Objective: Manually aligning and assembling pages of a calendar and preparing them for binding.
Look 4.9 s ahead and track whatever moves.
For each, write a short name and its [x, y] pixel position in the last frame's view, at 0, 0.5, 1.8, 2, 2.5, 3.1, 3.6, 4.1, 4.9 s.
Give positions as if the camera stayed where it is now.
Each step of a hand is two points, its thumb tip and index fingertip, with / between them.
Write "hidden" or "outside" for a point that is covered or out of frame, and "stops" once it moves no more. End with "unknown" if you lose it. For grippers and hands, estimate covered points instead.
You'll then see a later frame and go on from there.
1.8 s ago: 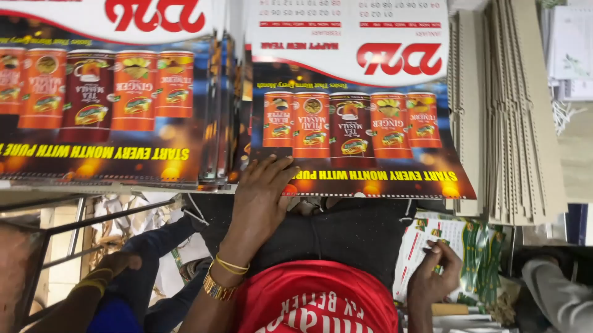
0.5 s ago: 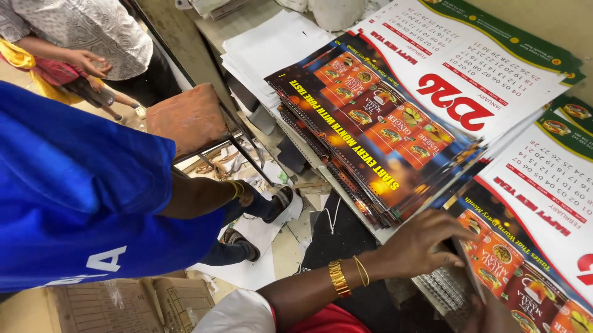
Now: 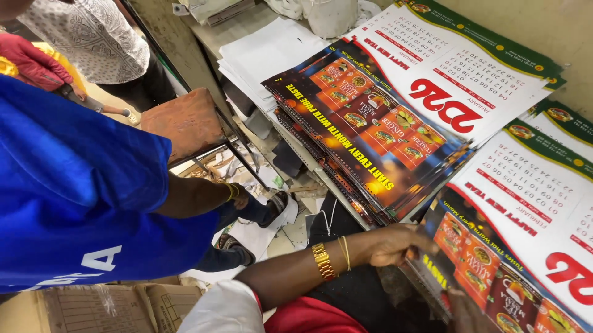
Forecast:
2026 spice wall calendar: [528, 231] [536, 271] [592, 285] [556, 190] [405, 105] [396, 91] [394, 91] [382, 97] [382, 97]
left hand: [438, 252]/[436, 242] [401, 266]/[405, 235] [415, 247]/[436, 232] [363, 172]/[386, 151] [290, 114]/[281, 95] [277, 86]/[283, 82] [274, 79]/[279, 83] [284, 91]/[290, 98] [403, 228]/[417, 229]
right hand: [459, 320]/[443, 289] outside outside outside/[507, 330] [375, 192]/[376, 184] [397, 193]/[411, 183] [382, 195]/[388, 187] [392, 208]/[397, 196] [472, 279]/[480, 286]

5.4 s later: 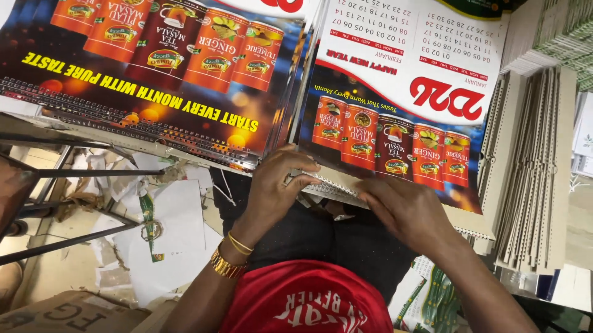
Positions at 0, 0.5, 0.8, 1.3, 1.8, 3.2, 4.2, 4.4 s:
2026 spice wall calendar: [400, 102] [394, 108] [398, 107] [398, 107] [399, 105] [414, 103] [407, 106] [408, 101]
perforated cardboard strip: [394, 196] [383, 199] [390, 201] [392, 202] [392, 200] [447, 187] [412, 197] [402, 200]
white binding wire: [335, 185] [318, 193] [323, 193] [312, 193] [309, 188] [443, 209] [451, 223] [412, 242]
left hand: [321, 179]/[315, 172] [315, 186]/[302, 180] [318, 187]/[306, 182] [318, 188]/[309, 185] [326, 191]/[323, 177] [324, 179]/[338, 181] [344, 196]/[360, 184] [347, 197]/[360, 184]
right hand: [365, 194]/[361, 189] [323, 182]/[308, 183] [326, 183]/[313, 185] [332, 186]/[321, 189] [329, 190]/[336, 192] [562, 277]/[567, 278] [539, 306]/[583, 297] [533, 286]/[528, 267]

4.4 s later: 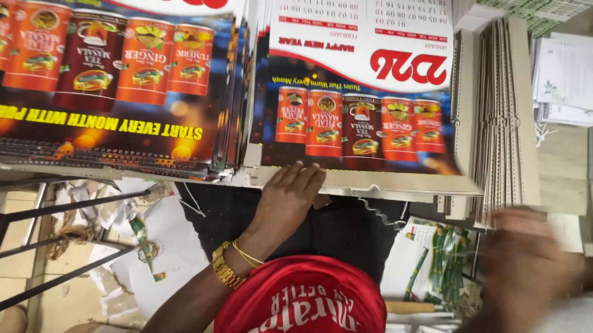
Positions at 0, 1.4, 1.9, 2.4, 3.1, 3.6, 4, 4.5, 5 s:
perforated cardboard strip: [367, 181] [359, 179] [360, 172] stops
white binding wire: [389, 220] [307, 237] [334, 227] [364, 217] [345, 230] [343, 245] hidden hidden hidden
left hand: [313, 188]/[323, 172] [329, 184]/[345, 175] [342, 190]/[355, 184] [326, 231]/[340, 227] [336, 219]/[348, 224] [332, 210]/[330, 222] [332, 220]/[345, 225] [319, 220]/[328, 206] [301, 222]/[315, 216]
right hand: [512, 243]/[506, 225] [224, 327]/[225, 325] [296, 258]/[299, 262] [388, 205]/[391, 213] [345, 206]/[327, 211] [329, 232]/[333, 246] [336, 222]/[329, 214] [310, 239]/[302, 225] [299, 248]/[305, 238]

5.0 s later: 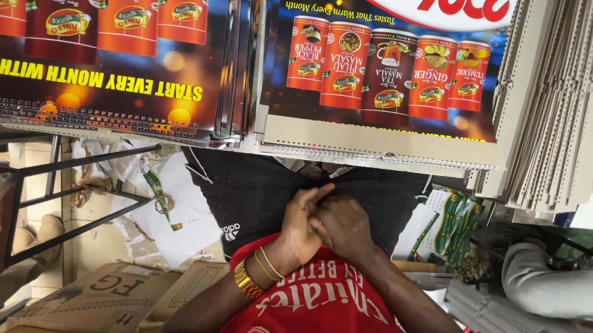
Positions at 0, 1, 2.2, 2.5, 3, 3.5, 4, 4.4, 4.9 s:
2026 spice wall calendar: [395, 17] [395, 17] [395, 17] [397, 16] [401, 10] [407, 13] [403, 12] [395, 16] [387, 19]
perforated cardboard strip: [384, 142] [384, 142] [384, 144] [389, 136] [378, 142] [387, 145] [391, 138] [375, 145] [366, 145]
white wire hanger hook: [389, 156] [389, 156] [388, 159] [393, 149] [528, 130] outside hidden hidden hidden
white binding wire: [445, 164] [445, 164] [445, 164] [445, 164] [445, 164] [445, 164] [442, 164] [440, 165] [413, 164]
left hand: [313, 193]/[328, 186] [316, 195]/[327, 187] [371, 159]/[382, 145] [378, 141]/[384, 138] [377, 149]/[378, 144] [380, 154]/[386, 150] [380, 148]/[390, 143] [396, 154]/[396, 151] [389, 160]/[377, 158]
right hand: [310, 222]/[316, 211] [350, 175]/[338, 177] [405, 162]/[409, 155] [407, 151]/[410, 145] [485, 150]/[480, 141] outside [419, 155]/[421, 150] [410, 158]/[409, 153] [404, 156]/[389, 159]

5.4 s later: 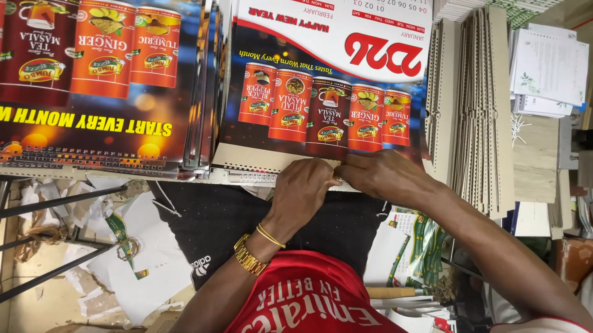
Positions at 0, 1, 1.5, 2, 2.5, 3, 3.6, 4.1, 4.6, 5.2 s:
2026 spice wall calendar: [332, 63] [335, 64] [336, 66] [342, 61] [342, 56] [340, 56] [342, 50] [340, 58] stops
perforated cardboard strip: [322, 166] [329, 168] [341, 164] [331, 165] [330, 162] [332, 157] [328, 157] [337, 132] stops
white binding wire: [363, 181] [375, 180] [424, 184] [384, 209] [420, 174] [403, 204] [454, 156] [556, 289] [377, 234] [367, 223]
left hand: [338, 179]/[329, 177] [329, 167]/[334, 168] [332, 166]/[341, 167] [331, 175]/[355, 166] [368, 169]/[377, 163] [361, 165]/[380, 154] [397, 172]/[400, 163] [436, 240]/[443, 194] [322, 211]/[318, 198] [367, 228]/[369, 234]
right hand: [346, 174]/[347, 179] [342, 175]/[347, 169] [553, 223]/[575, 224] [365, 231]/[358, 234] [446, 172]/[413, 172] [395, 227]/[397, 223] [471, 166]/[435, 171] outside [336, 195]/[339, 197] [376, 215]/[379, 204]

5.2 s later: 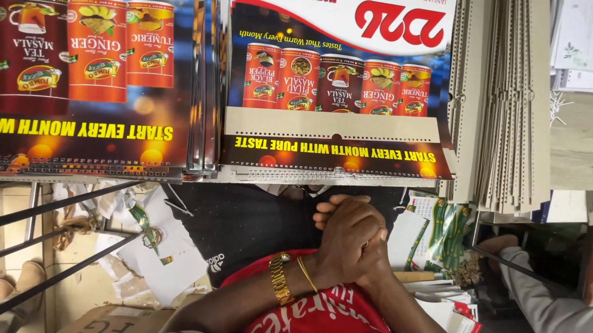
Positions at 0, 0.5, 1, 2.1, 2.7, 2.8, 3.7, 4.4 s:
perforated cardboard strip: [334, 125] [334, 125] [334, 125] [334, 125] [334, 125] [334, 125] [330, 148] [534, 84]
white binding wire: [369, 233] [357, 225] [354, 221] hidden [306, 238] [297, 245] hidden hidden
left hand: [376, 233]/[379, 237] [345, 201]/[351, 187] [365, 226]/[374, 188] [348, 226]/[358, 218] [300, 223]/[317, 218] [294, 221]/[311, 222] [300, 204]/[310, 197] [312, 205]/[320, 205]
right hand: [387, 219]/[389, 207] [363, 205]/[353, 194] [372, 186]/[367, 162] [339, 223]/[331, 246] [327, 232]/[322, 200] [348, 178]/[352, 157] [380, 195]/[379, 158] [505, 163]/[523, 159]

